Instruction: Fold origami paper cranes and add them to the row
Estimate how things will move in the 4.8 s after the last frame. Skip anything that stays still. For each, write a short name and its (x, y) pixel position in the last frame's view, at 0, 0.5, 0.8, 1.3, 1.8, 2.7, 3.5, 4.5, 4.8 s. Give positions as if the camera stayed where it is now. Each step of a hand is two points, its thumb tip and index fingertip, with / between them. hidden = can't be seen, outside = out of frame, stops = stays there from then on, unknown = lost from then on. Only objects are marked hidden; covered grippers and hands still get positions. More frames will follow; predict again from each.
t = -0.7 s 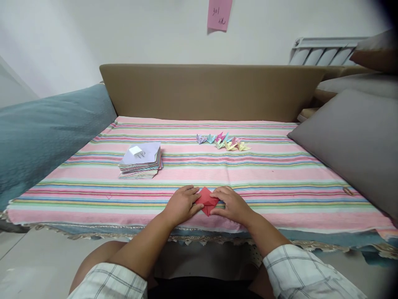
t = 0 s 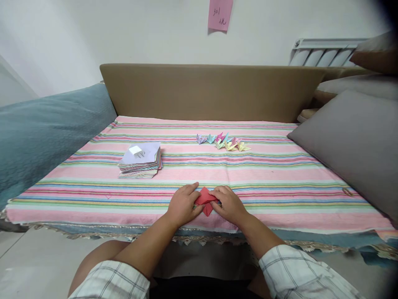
left hand: (202, 205)/(202, 197) (199, 201)/(201, 194) (199, 200)/(202, 195) (198, 196)/(200, 196) (199, 194)/(197, 198) (201, 190)/(199, 193) (201, 189)/(197, 192) (202, 191)/(197, 189) (201, 191)/(198, 186)
right hand: (213, 201)/(208, 195) (212, 200)/(208, 195) (211, 198)/(207, 195) (211, 195)/(208, 194) (211, 193)/(211, 195) (211, 191)/(212, 193) (212, 189)/(215, 193) (214, 185)/(211, 191) (218, 189)/(212, 189)

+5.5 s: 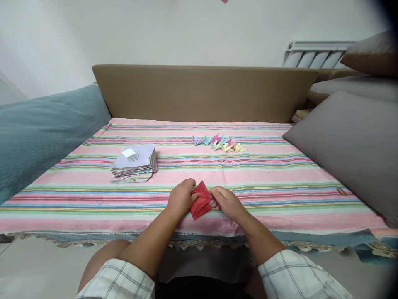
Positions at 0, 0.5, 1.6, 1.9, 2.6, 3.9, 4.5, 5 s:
red origami paper: (201, 200) (195, 202) (194, 204) (194, 203) (195, 203) (198, 201) stops
left hand: (196, 194)/(196, 186) (196, 196)/(191, 184) (191, 198)/(193, 201) (191, 202)/(190, 208) (192, 205)/(199, 210) (199, 207)/(201, 200) (202, 208)/(203, 200) (204, 208)/(204, 201)
right hand: (213, 190)/(207, 196) (206, 200)/(201, 200) (200, 206)/(198, 199) (200, 205)/(198, 198) (203, 204)/(200, 203) (203, 203)/(200, 198) (206, 203)/(201, 201) (213, 205)/(200, 203)

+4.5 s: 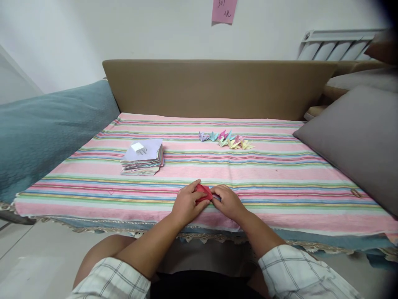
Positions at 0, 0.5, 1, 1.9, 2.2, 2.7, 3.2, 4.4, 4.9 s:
left hand: (208, 201)/(209, 194) (209, 202)/(210, 195) (211, 203)/(205, 199) (210, 205)/(206, 196) (204, 202)/(202, 194) (204, 203)/(200, 196) (196, 199)/(199, 198) (202, 196)/(198, 200) (199, 191)/(202, 187)

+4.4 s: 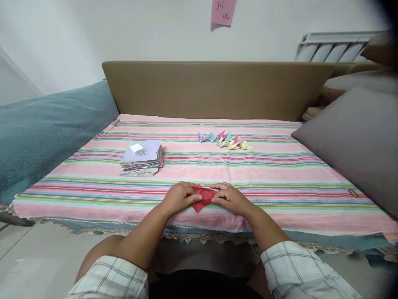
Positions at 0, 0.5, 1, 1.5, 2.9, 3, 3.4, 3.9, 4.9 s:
left hand: (201, 197)/(197, 201) (198, 192)/(201, 188) (201, 191)/(206, 192) (208, 198)/(209, 195) (200, 191)/(202, 191) (200, 191)/(203, 192) (203, 193)/(204, 195) (202, 197)/(203, 192) (199, 199)/(201, 194)
right hand: (212, 200)/(210, 203) (211, 198)/(209, 200) (212, 197)/(211, 200) (212, 198)/(213, 201) (208, 199)/(206, 198) (208, 199)/(207, 198) (208, 199)/(202, 191) stops

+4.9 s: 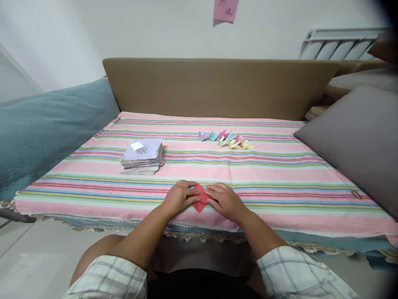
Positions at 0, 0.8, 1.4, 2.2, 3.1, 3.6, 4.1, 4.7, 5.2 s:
left hand: (199, 199)/(201, 193) (192, 194)/(192, 197) (192, 193)/(191, 192) (196, 204)/(193, 203) (201, 233)/(205, 214) (197, 226)/(202, 208) (195, 223)/(202, 208) (192, 224)/(200, 209) (191, 224)/(197, 210)
right hand: (207, 199)/(203, 192) (206, 198)/(200, 188) (205, 198)/(201, 190) (202, 200)/(204, 202) stops

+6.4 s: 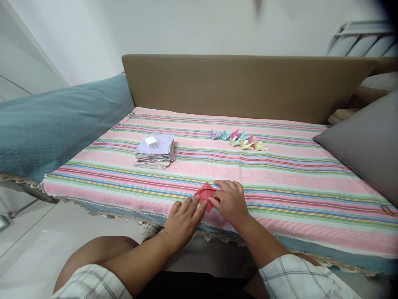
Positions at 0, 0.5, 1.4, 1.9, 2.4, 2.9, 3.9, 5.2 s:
left hand: (200, 216)/(207, 203) (202, 214)/(207, 202) (202, 211)/(205, 200) (203, 216)/(205, 199) (211, 218)/(210, 190) stops
right hand: (210, 197)/(214, 200) (210, 198)/(215, 201) (210, 196)/(208, 193) (213, 196)/(210, 187) (216, 186)/(213, 180) (214, 181)/(213, 186) (217, 184)/(213, 186) (215, 186)/(211, 187)

